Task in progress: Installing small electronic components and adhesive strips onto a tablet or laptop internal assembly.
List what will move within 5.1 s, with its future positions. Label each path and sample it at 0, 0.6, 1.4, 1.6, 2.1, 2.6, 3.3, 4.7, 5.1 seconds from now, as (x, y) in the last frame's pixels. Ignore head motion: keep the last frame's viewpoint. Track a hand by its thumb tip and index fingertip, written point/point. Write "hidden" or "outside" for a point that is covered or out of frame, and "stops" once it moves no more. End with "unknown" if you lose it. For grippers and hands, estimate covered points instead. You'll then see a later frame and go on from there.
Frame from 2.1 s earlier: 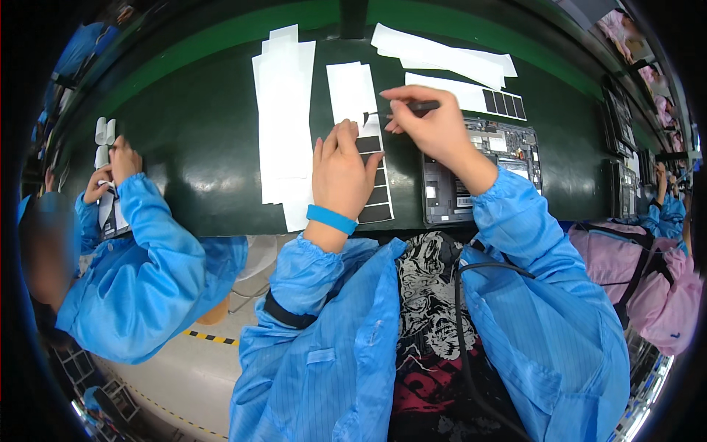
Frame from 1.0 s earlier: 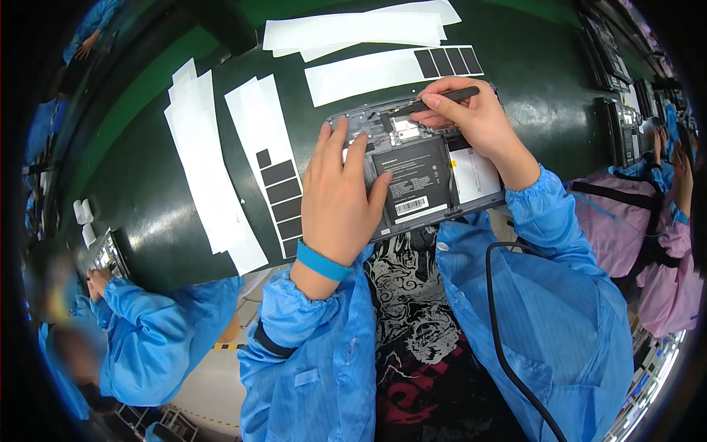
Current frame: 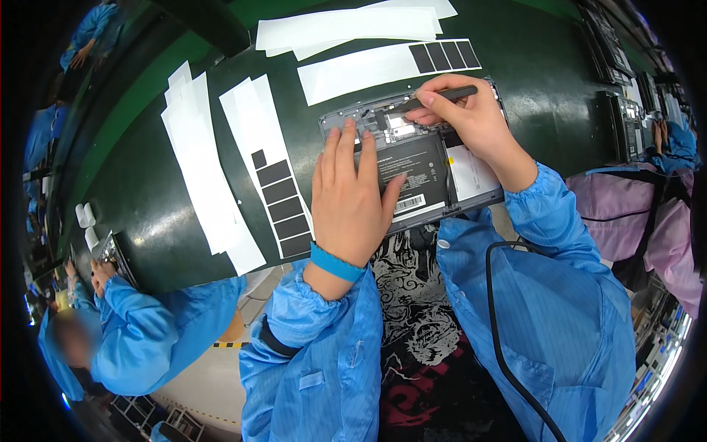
black tweezers: (433, 98) (434, 100) (328, 110) (292, 122) (284, 123) (311, 112) (512, 80) (502, 88) (502, 89)
small black adhesive patch: (262, 159) (262, 159) (264, 157) (264, 157) (266, 156) (266, 147) (475, 93) (461, 106) (460, 107)
left hand: (394, 177)/(367, 135) (405, 161)/(378, 119) (296, 187)/(272, 154) (289, 184)/(258, 152) (302, 180)/(251, 151) (310, 178)/(260, 150) (470, 148)/(453, 115) (483, 168)/(483, 125) (484, 167)/(483, 125)
right hand: (424, 94)/(416, 94) (421, 97)/(414, 96) (309, 111)/(317, 113) (276, 124)/(284, 124) (273, 124)/(279, 123) (293, 112)/(285, 104) (506, 71)/(499, 72) (495, 84)/(490, 84) (494, 85)/(489, 85)

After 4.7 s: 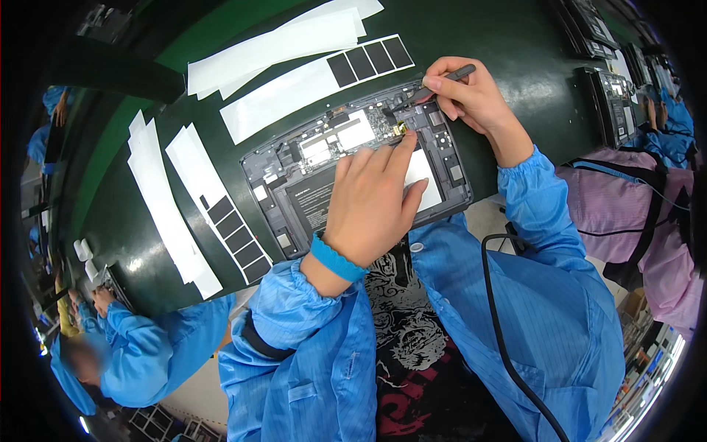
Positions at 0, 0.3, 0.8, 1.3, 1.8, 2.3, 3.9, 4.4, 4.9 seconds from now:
black tweezers: (439, 85) (440, 86) (443, 86) (445, 86) (475, 102) hidden hidden hidden hidden
open tablet chassis with battery: (358, 172) (358, 172) (358, 172) (358, 172) (360, 173) (283, 183) hidden hidden hidden
left hand: (418, 183)/(413, 135) (419, 182)/(413, 135) (420, 175)/(410, 130) (439, 173)/(411, 127) (331, 225)/(272, 181) (221, 270)/(163, 236) unknown
right hand: (428, 82)/(425, 82) (428, 83)/(424, 83) (427, 82)/(426, 85) (430, 82)/(427, 85) (490, 117)/(470, 103) (436, 156)/(427, 118) unknown

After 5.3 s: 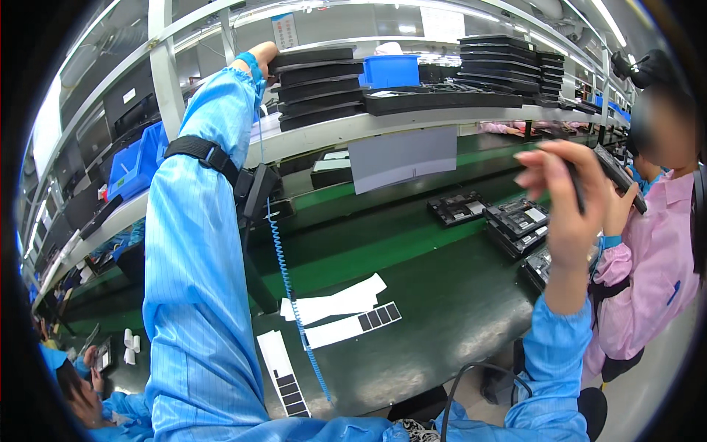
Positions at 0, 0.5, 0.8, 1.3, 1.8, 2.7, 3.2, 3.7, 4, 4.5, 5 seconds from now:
black tweezers: (576, 186) hidden hidden hidden hidden hidden hidden hidden hidden (435, 354) (371, 360)
open tablet chassis with battery: (315, 56) (318, 57) (321, 42) (395, 109) (536, 318) (459, 295) (461, 295) (469, 287) (403, 363) (373, 405) (370, 368)
open tablet chassis with battery: (318, 70) (319, 72) (323, 58) (391, 124) (532, 333) (454, 305) (456, 303) stops
left hand: (277, 52)/(282, 55) (289, 51)/(295, 57) (282, 37)/(291, 41) unknown
right hand: (549, 154)/(539, 139) (360, 35)/(365, 50) (350, 36)/(357, 48) unknown

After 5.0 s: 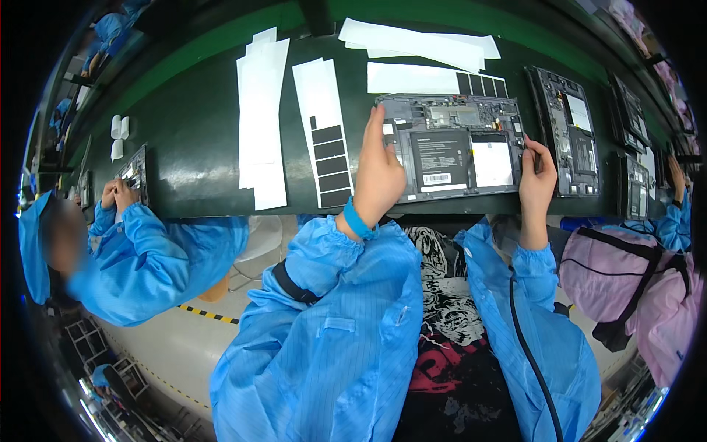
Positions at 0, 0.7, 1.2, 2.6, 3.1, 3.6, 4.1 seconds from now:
black tweezers: (463, 138) (338, 96) (342, 96) (475, 121) (497, 138) (489, 178) (491, 165)
small black adhesive patch: (313, 123) (313, 123) (313, 120) (435, 137) (420, 142) (429, 135) (437, 131)
left hand: (388, 148)/(377, 108) (333, 146)/(311, 108) (335, 148)/(311, 108) (426, 127)/(443, 128) (416, 137)/(442, 153) (416, 128)/(429, 134) (421, 131)/(424, 123)
right hand: (528, 148)/(526, 140) (330, 93)/(336, 99) (333, 94)/(330, 94) (489, 105)/(471, 107) (510, 123)/(490, 124) (484, 186)/(485, 166) (508, 164)/(492, 156)

